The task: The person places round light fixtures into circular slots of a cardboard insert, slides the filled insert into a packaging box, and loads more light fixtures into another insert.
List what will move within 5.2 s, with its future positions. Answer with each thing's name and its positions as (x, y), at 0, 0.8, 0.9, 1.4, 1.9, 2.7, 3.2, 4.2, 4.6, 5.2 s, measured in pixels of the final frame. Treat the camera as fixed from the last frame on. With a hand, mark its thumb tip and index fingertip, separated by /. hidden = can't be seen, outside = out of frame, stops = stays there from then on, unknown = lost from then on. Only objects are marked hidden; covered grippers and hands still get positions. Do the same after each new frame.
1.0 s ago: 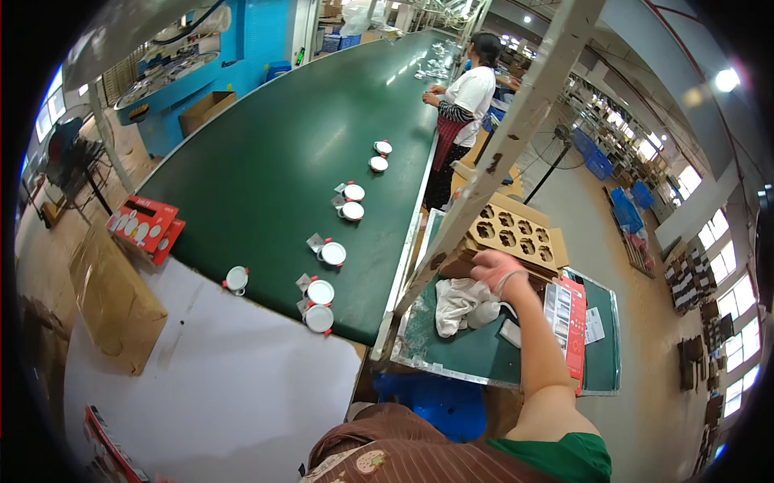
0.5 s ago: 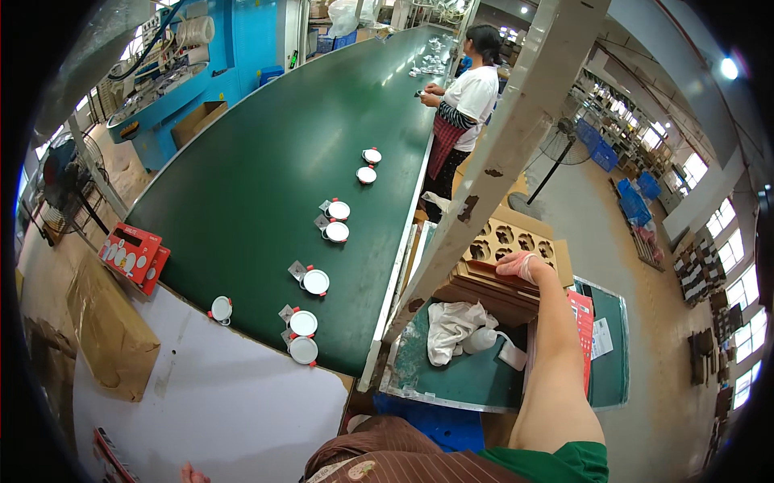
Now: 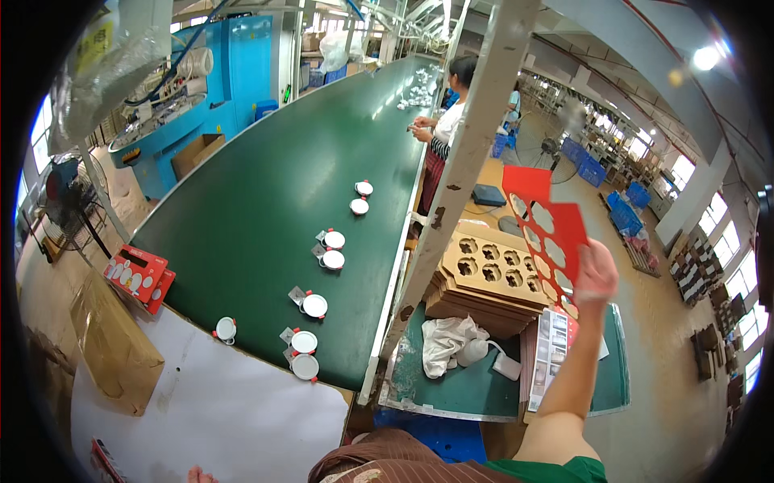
red cardboard insert with round slots: (547, 239) outside outside outside (255, 480) outside outside outside (236, 475) (246, 481)
round white light fixture: (225, 328) (225, 328) (225, 328) (225, 328) (228, 332) (211, 444) (209, 464) (219, 454) (227, 452) (220, 448)
left hand: (202, 475)/(191, 466) (196, 479)/(178, 459) (204, 481)/(188, 461) outside/(223, 475) (248, 476)/(235, 472) (234, 470)/(222, 466) (233, 471)/(217, 464) (239, 474)/(215, 460) (248, 474)/(227, 468) (264, 477)/outside
right hand: (586, 248)/(584, 242) (278, 456)/(276, 412) (259, 475)/(231, 432) (250, 469)/(245, 452) (242, 335)/(225, 320) (241, 448)/(210, 427) (238, 455)/(208, 443) (231, 442)/(231, 414) (241, 437)/(243, 417) (309, 373)/(322, 349)

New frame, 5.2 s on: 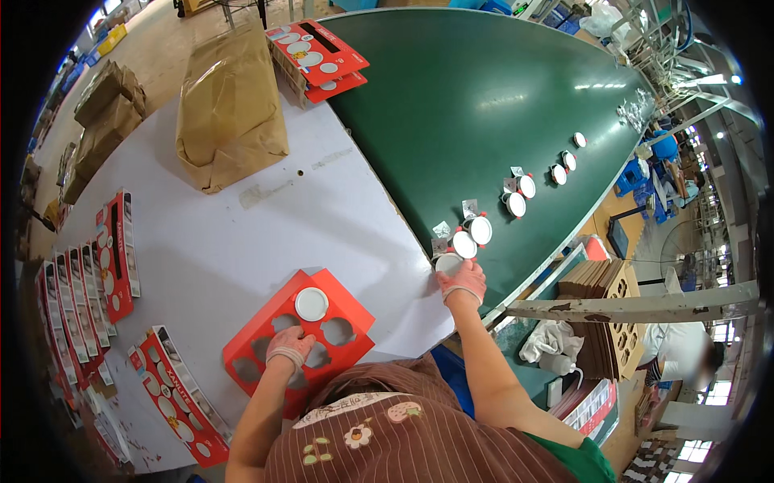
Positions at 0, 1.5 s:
round white light fixture: (449, 266) (322, 318)
left hand: (311, 339)/(300, 343) (315, 318)/(303, 319)
right hand: (441, 275)/(468, 263) (335, 314)/(322, 298)

